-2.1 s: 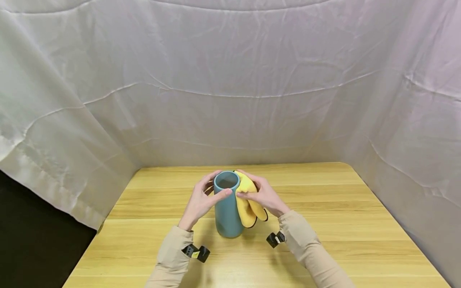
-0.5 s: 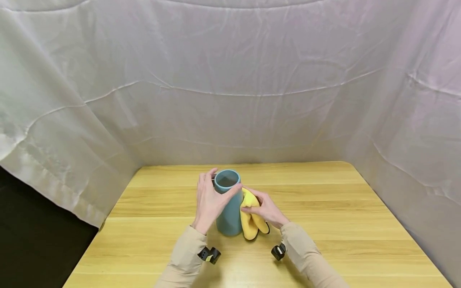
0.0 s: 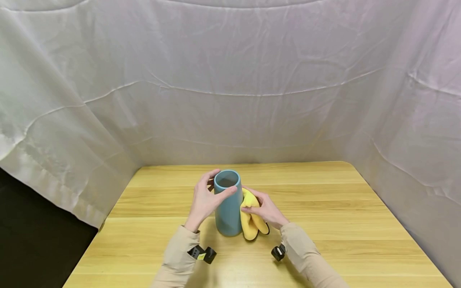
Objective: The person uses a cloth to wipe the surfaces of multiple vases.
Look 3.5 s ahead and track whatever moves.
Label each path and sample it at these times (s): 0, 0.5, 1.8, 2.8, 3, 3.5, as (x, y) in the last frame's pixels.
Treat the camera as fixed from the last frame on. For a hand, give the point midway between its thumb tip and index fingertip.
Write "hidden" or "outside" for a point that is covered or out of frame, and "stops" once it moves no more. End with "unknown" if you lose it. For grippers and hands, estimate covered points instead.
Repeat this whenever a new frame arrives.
yellow cloth with black trim: (252, 215) (251, 215) (249, 199) (251, 215) (251, 214) (249, 199)
right hand: (242, 197) (241, 197) (238, 180) (241, 197) (241, 196) (238, 181)

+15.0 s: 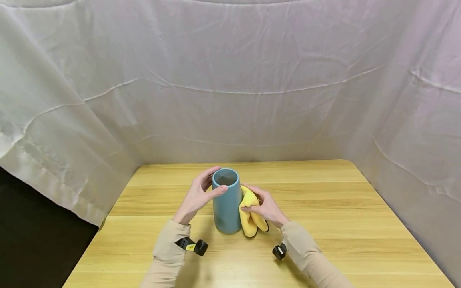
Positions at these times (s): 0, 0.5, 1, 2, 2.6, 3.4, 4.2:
yellow cloth with black trim: (251, 212) (250, 212) (248, 201) (249, 209) (250, 212) (247, 198) (249, 211)
right hand: (242, 196) (242, 195) (239, 184) (240, 192) (241, 194) (238, 180) (240, 195)

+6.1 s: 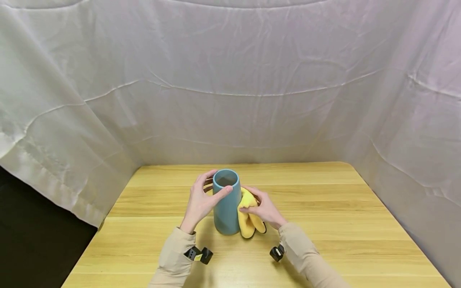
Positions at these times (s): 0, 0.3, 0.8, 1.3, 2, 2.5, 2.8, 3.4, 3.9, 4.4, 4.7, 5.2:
yellow cloth with black trim: (249, 214) (249, 214) (247, 202) (247, 199) (249, 214) (247, 202) (246, 199) (249, 213) (248, 212) (246, 199) (246, 200) (249, 215)
right hand: (240, 197) (240, 196) (238, 184) (237, 182) (240, 197) (238, 185) (237, 180) (240, 196) (240, 195) (237, 180) (238, 183) (240, 198)

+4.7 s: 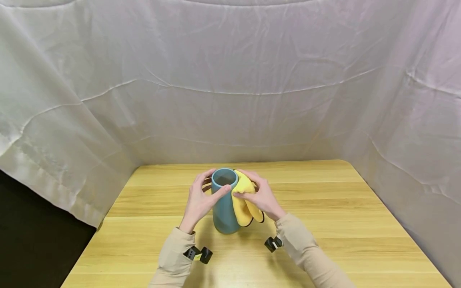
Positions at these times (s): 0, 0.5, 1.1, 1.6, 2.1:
yellow cloth with black trim: (245, 199) (248, 214) stops
right hand: (236, 182) (239, 197) stops

